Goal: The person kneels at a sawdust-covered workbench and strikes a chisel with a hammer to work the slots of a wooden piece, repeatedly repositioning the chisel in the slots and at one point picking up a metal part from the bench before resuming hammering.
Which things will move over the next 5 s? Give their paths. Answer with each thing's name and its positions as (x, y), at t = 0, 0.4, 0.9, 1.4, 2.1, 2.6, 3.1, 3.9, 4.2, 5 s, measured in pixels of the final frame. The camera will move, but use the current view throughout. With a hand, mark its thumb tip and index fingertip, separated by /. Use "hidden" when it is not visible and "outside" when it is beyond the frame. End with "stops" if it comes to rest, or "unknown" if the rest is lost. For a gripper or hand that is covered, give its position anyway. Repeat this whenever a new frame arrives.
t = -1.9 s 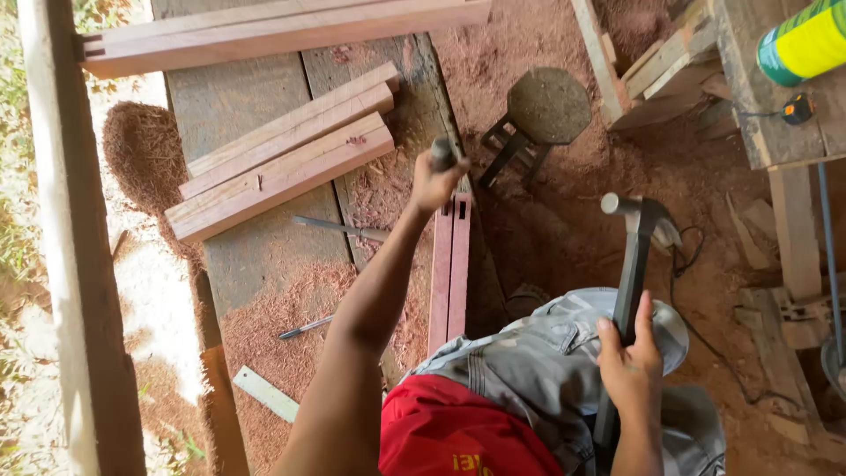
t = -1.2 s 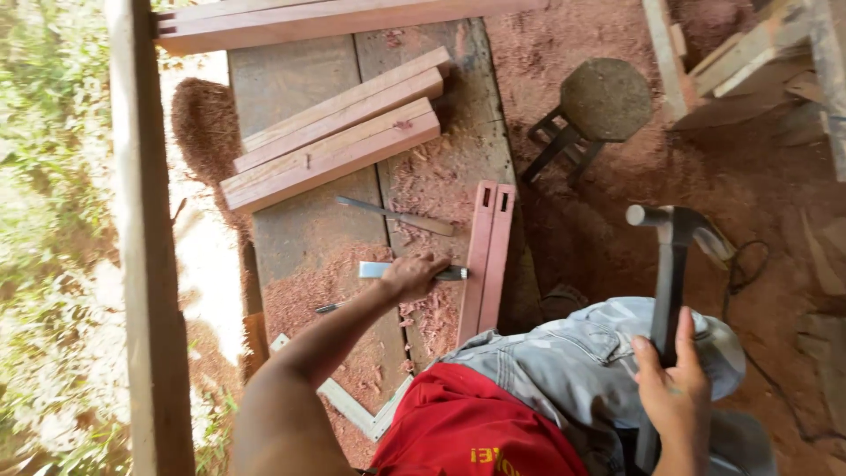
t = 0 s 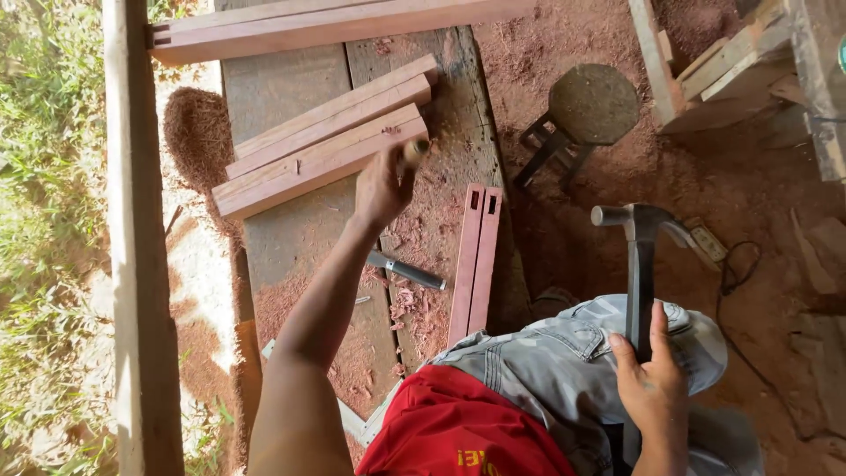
claw hammer with black handle: (640, 297) (629, 296) (628, 293) (629, 293) (626, 294) (557, 284) (538, 253) (609, 250) (557, 259) (613, 288)
narrow chisel with wooden handle: (408, 161) (443, 131) (457, 144) (456, 150) (477, 184) (480, 196) (476, 196) (491, 172) (483, 204) (485, 92)
left hand: (410, 163)/(400, 145) (459, 107)/(446, 97) (482, 127)/(468, 139) (480, 136)/(469, 147) (505, 174)/(488, 178) (505, 191)/(492, 190) (512, 178)/(505, 179) (518, 167)/(509, 166) (502, 186)/(493, 184) (506, 50)/(492, 58)
right hand: (614, 334)/(659, 301) (605, 332)/(652, 299) (605, 331)/(649, 298) (604, 330)/(647, 297) (603, 333)/(647, 299) (551, 320)/(579, 316) (539, 296)/(570, 273) (565, 295)/(608, 264) (544, 307)/(571, 266) (591, 327)/(626, 295)

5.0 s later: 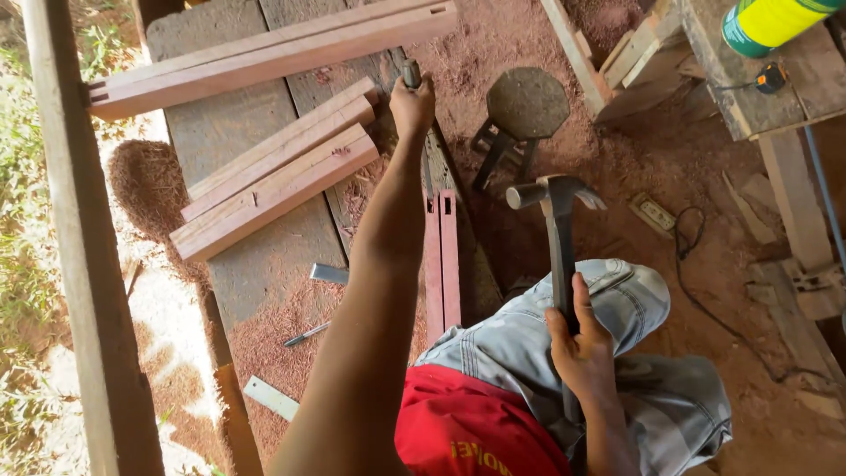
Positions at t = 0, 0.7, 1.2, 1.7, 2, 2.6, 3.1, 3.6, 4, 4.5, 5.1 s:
claw hammer with black handle: (563, 271) (562, 271) (559, 276) (667, 238) (485, 234) (481, 249) (570, 270) (562, 270) stops
narrow chisel with wooden handle: (416, 112) (413, 121) (423, 154) (448, 163) (433, 182) (429, 201) (437, 159) (422, 166) (425, 155) (429, 149) (432, 148)
left hand: (430, 72)/(420, 81) (439, 99)/(430, 119) (445, 139)/(431, 158) (471, 152)/(455, 168) (458, 163)/(457, 159) (461, 191)/(459, 193) (457, 143)/(442, 157) (449, 150)/(429, 169) (449, 139)/(429, 158) (453, 132)/(437, 152) (456, 133)/(439, 152)
right hand: (550, 311)/(576, 275) (551, 305)/(576, 273) (547, 312)/(572, 279) (620, 296)/(686, 258) (489, 269)/(503, 227) (486, 278)/(501, 233) (559, 305)/(587, 270) (552, 307)/(579, 272) stops

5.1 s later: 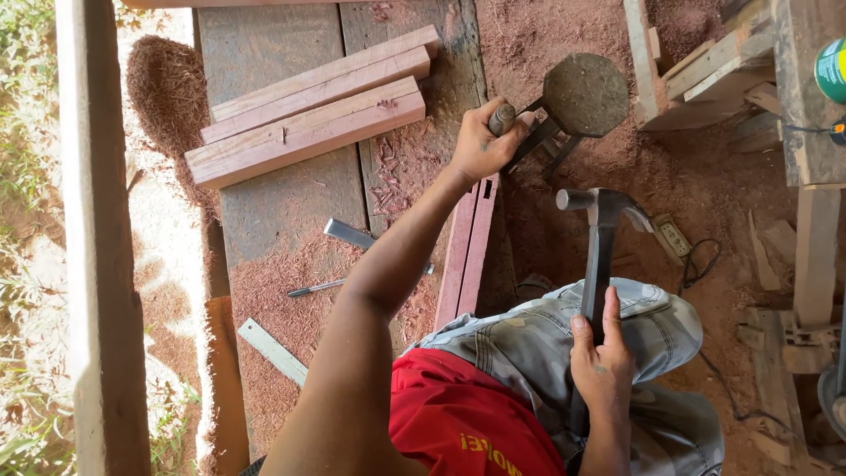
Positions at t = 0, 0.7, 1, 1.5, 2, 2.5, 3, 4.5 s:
claw hammer with black handle: (596, 280) (592, 281) (598, 276) (541, 224) (813, 320) (794, 240) (617, 281) (650, 293)
narrow chisel with wooden handle: (498, 126) (498, 116) (506, 141) (500, 145) (516, 143) (512, 152) (503, 149) (503, 105)
left hand: (531, 116)/(505, 132) (530, 113)/(512, 124) (535, 136)/(511, 148) (541, 146)/(528, 147) (540, 140)/(517, 150) (536, 147)/(513, 154) (527, 161)/(519, 161) (524, 101)/(514, 107)
right hand: (576, 318)/(612, 289) (575, 317)/(609, 287) (582, 313)/(621, 281) (533, 261)/(561, 218) (654, 252)/(708, 206) (696, 270)/(786, 239) (607, 319)/(636, 286) (627, 320)/(664, 297)

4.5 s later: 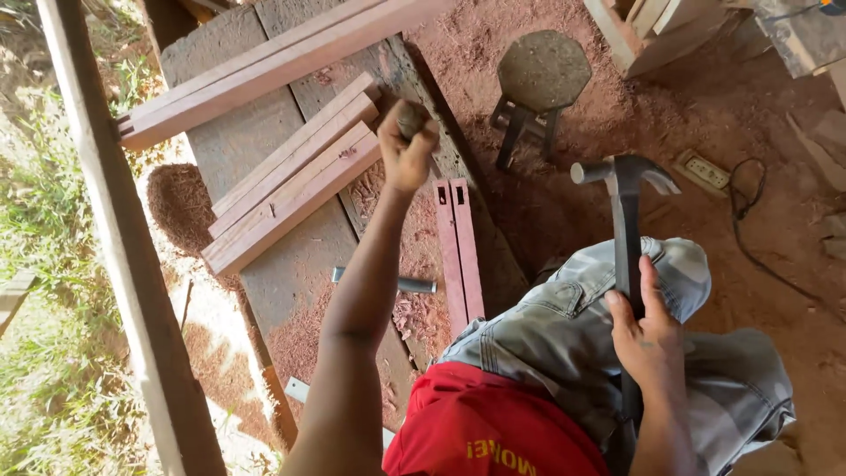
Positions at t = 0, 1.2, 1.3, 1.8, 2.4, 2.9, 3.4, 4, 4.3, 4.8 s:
claw hammer with black handle: (628, 258) (733, 223) (753, 269) (597, 171) (547, 181) (473, 250) (634, 282) (621, 276) (613, 282) (611, 276)
narrow chisel with wooden handle: (414, 130) (439, 149) (440, 151) (440, 151) (444, 157) (429, 186) (441, 165) (414, 115) (364, 148) (395, 170)
left hand: (431, 120)/(425, 127) (463, 144)/(450, 154) (462, 146)/(448, 157) (461, 147)/(450, 155) (465, 155)/(449, 163) (453, 164)/(444, 168) (467, 164)/(446, 172) (427, 85)/(426, 107) (383, 123)/(382, 137) (417, 152)/(407, 170)
right hand: (611, 293)/(646, 257) (652, 269)/(693, 225) (667, 267)/(670, 256) (587, 236)/(611, 189) (549, 248)/(582, 192) (484, 290)/(492, 245) (613, 327)/(652, 292) (599, 317)/(639, 283) (594, 323)/(633, 287) (592, 323)/(632, 287)

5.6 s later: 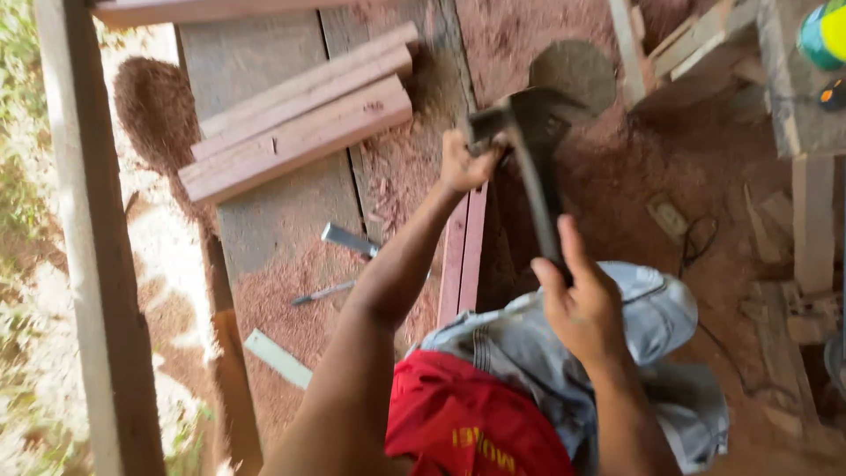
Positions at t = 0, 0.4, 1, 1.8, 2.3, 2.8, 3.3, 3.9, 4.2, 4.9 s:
claw hammer with black handle: (546, 222) (535, 211) (614, 281) (819, 310) (672, 211) (538, 244) (648, 313) (628, 302) (624, 298) (665, 268)
narrow chisel with wooden handle: (477, 148) (482, 160) (480, 120) (490, 157) (496, 154) (484, 168) (479, 208) (466, 184) (431, 137) (474, 167)
left hand: (502, 147)/(493, 150) (504, 151)/(490, 161) (507, 94)/(490, 106) (519, 152)/(487, 164) (519, 149)/(502, 156) (507, 163)/(507, 157) (504, 198)/(485, 207) (488, 197)/(469, 192) (460, 124)/(451, 135) (501, 160)/(480, 169)
right hand: (540, 276)/(566, 234) (548, 255)/(577, 221) (596, 315)/(626, 285) (721, 321)/(821, 303) (642, 270)/(684, 232) (536, 288)/(557, 246) (622, 348)/(658, 325) (602, 344)/(639, 317) (599, 334)/(638, 310) (623, 322)/(682, 286)

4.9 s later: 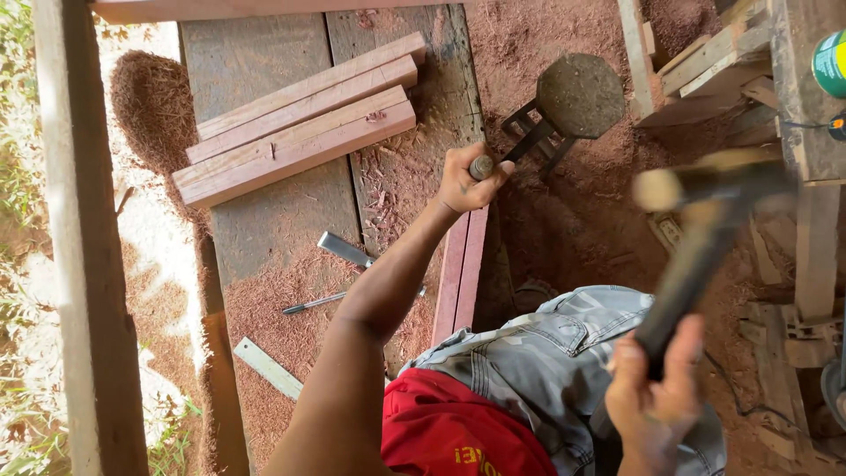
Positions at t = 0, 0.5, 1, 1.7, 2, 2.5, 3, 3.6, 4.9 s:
claw hammer with black handle: (678, 294) (547, 238) (526, 234) (639, 302) outside (562, 227) (536, 256) (637, 315) (606, 319)
narrow chisel with wooden handle: (481, 169) (479, 149) (484, 155) (500, 134) (500, 153) (495, 147) (486, 162) (469, 139) (469, 163)
left hand: (510, 164)/(488, 172) (512, 149)/(508, 145) (518, 161)/(519, 164) (527, 140)/(507, 150) (527, 144)/(507, 155) (517, 151)/(512, 147) (518, 161)/(514, 152) (494, 127)/(482, 150) (493, 169)/(489, 153)
right hand: (629, 346)/(694, 313) (536, 293)/(565, 250) (519, 275)/(541, 227) (603, 340)/(656, 310) (807, 354)/outside (551, 284)/(583, 236) (528, 296)/(551, 251) (606, 353)/(647, 323) (580, 357)/(617, 327)

